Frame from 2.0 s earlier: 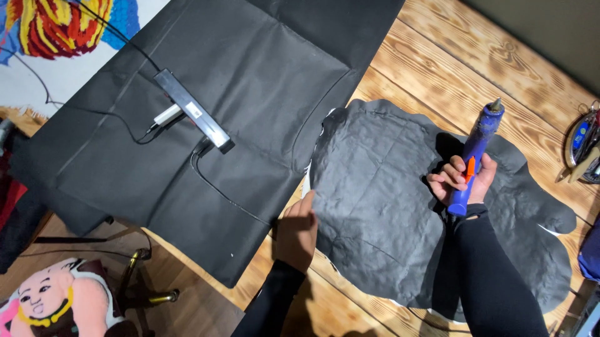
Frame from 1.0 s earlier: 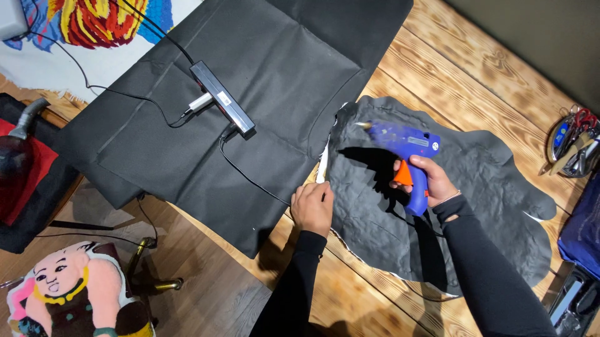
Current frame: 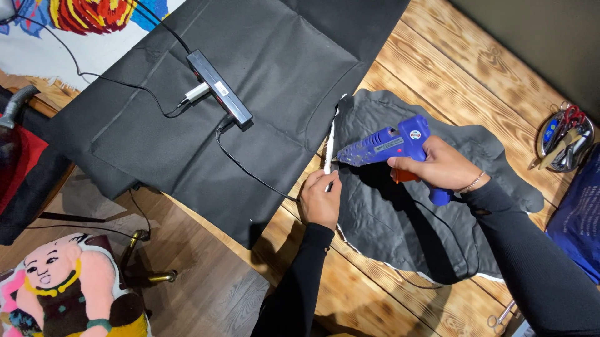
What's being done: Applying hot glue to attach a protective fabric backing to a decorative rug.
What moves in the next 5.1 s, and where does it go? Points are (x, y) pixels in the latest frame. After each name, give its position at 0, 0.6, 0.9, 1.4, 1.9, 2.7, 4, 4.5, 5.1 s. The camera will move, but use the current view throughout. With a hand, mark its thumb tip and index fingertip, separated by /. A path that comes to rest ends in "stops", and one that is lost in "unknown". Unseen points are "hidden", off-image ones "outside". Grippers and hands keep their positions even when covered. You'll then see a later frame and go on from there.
left hand: (338, 177)/(334, 172) (340, 177)/(336, 172) (340, 177)/(336, 173) (338, 175)/(335, 172) (338, 175)/(334, 171) (335, 170)/(316, 161) (329, 152)/(328, 154) (331, 154)/(326, 154) (321, 153)/(315, 148)
right hand: (392, 164)/(392, 166) (386, 163)/(392, 169) (385, 162)/(393, 170) (385, 166)/(393, 174) (383, 169)/(393, 178) (402, 160)/(389, 165) (398, 163)/(383, 171) stops

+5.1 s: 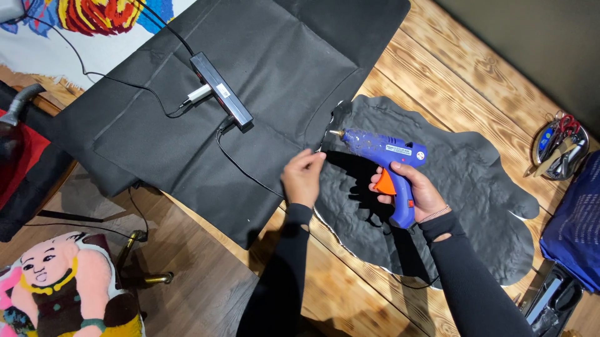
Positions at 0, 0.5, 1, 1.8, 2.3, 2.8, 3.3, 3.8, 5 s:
blue hot glue gun: (389, 156) (396, 155) (398, 154) (403, 155) (404, 160) (412, 174) (420, 217) (462, 283) outside
left hand: (321, 155)/(316, 150) (283, 158)/(271, 125) (322, 155)/(319, 153) (324, 165)/(316, 162) (323, 157)/(318, 162) (335, 172)/(317, 158) (337, 207)/(329, 204) (316, 265)/(300, 257) (344, 263)/(350, 259)
right hand: (395, 163)/(379, 170) (402, 161)/(385, 166) (405, 160)/(388, 166) (411, 161)/(392, 166) (412, 167)/(395, 172) (420, 181)/(400, 186) (430, 223)/(408, 225) (456, 325)/(443, 278) outside

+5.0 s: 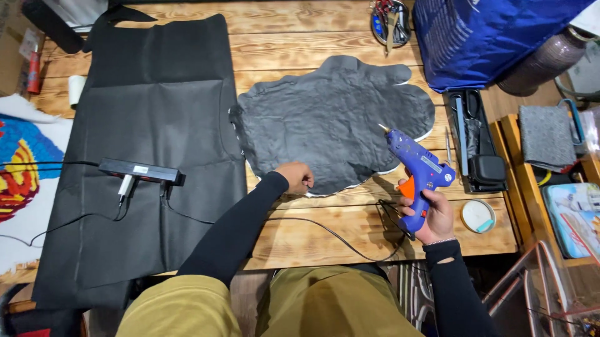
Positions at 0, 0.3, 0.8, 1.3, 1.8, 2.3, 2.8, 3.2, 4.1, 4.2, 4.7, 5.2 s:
blue hot glue gun: (419, 168) (435, 169) (444, 184) (495, 226) (528, 253) (535, 259) (475, 244) (470, 237) (475, 215) stops
left hand: (305, 189)/(308, 184) (313, 184)/(314, 183) (443, 189)/(436, 197) (409, 185)/(399, 183) (422, 191)/(414, 186) (431, 195)/(424, 194) (430, 190)/(424, 195) (421, 189)/(414, 180) (374, 162)/(369, 156) (361, 159)/(355, 138) (360, 166)/(346, 128) (360, 162)/(338, 128)
right hand: (427, 191)/(408, 173) (432, 214)/(421, 176) (436, 224)/(421, 195) (505, 240)/(478, 232) (528, 272)/(510, 255) (536, 276)/(514, 258) (471, 252)/(455, 238) (460, 235)/(429, 228) (432, 180)/(430, 183) (405, 154)/(416, 144) (369, 152)/(373, 124) (353, 150)/(350, 125)

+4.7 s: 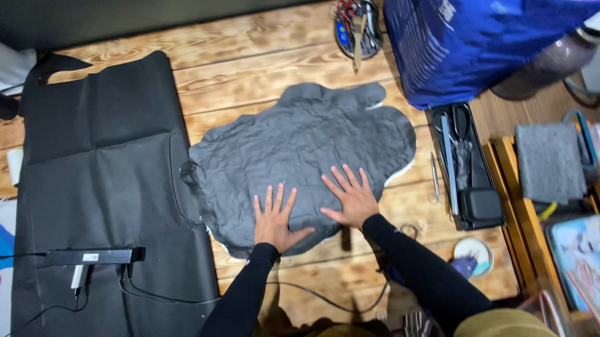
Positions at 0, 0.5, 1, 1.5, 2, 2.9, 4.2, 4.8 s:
left hand: (313, 229)/(292, 187) (311, 228)/(282, 190) (296, 217)/(271, 191) (295, 218)/(270, 191) (294, 219)/(269, 192) (298, 218)/(272, 192) (221, 199)/(219, 206) (212, 222)/(202, 218)
right hand: (323, 210)/(323, 177) (303, 211)/(298, 181) (342, 191)/(355, 162) (374, 151)/(401, 132) (365, 137)/(385, 114) (293, 128)/(298, 101) (231, 165)/(226, 142) (268, 195)/(272, 193)

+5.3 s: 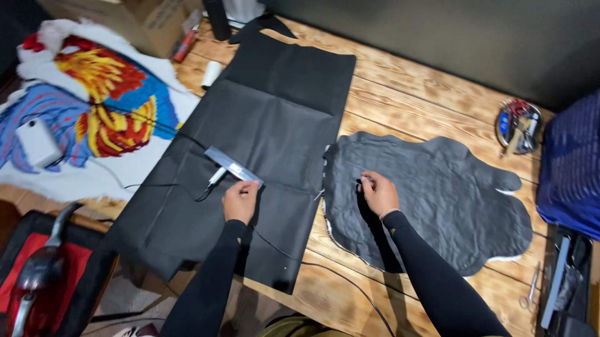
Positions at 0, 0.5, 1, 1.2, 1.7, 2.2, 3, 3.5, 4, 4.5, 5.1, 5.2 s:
left hand: (256, 183)/(252, 185) (246, 197)/(244, 194) (285, 208)/(281, 211) (294, 213)/(290, 216) (268, 235)/(265, 235) (263, 231)/(259, 232) (296, 199)/(294, 199) (339, 197)/(338, 192) (357, 186)/(346, 191) (354, 178)/(345, 183) (330, 180)/(311, 170) (331, 184)/(320, 178)
right hand: (362, 181)/(362, 175) (348, 190)/(348, 183) (378, 195)/(378, 187) (369, 194)/(372, 188) (295, 232)/(292, 233) (290, 256)/(287, 254) (315, 188)/(311, 166) (356, 192)/(359, 174) (373, 193)/(379, 179) (376, 191)/(381, 179) (397, 202)/(403, 193) (403, 210)/(410, 203)

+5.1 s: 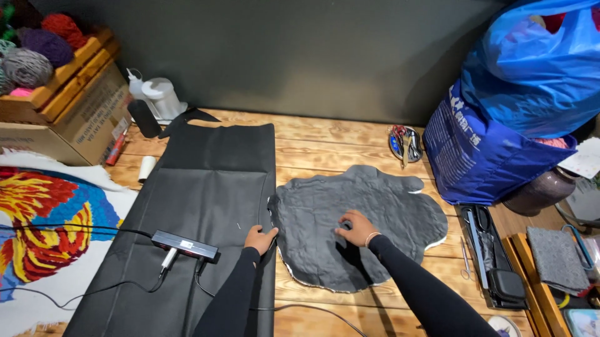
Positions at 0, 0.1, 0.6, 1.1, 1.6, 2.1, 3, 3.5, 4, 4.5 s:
tufted child-figure rug with dark gray backing: (355, 227) (355, 227) (363, 229) (379, 229) (387, 155) (397, 174) (345, 244) (346, 242) (339, 242) (345, 224)
left hand: (276, 229)/(256, 224) (277, 233)/(267, 230) (292, 233)/(285, 230) (330, 219)/(316, 211) (298, 217)/(308, 229) (252, 195)/(273, 187) (251, 223)/(255, 224) (253, 231)/(256, 230) (253, 236)/(257, 236) (266, 204)/(271, 203)
right hand: (336, 232)/(341, 223) (345, 238)/(349, 230) (335, 235)/(341, 231) (321, 202)/(327, 211) (401, 97)/(388, 100) (514, 107)/(493, 96) (438, 265)/(431, 269) (433, 274)/(430, 272) (427, 283)/(423, 283) (426, 276)/(422, 275)

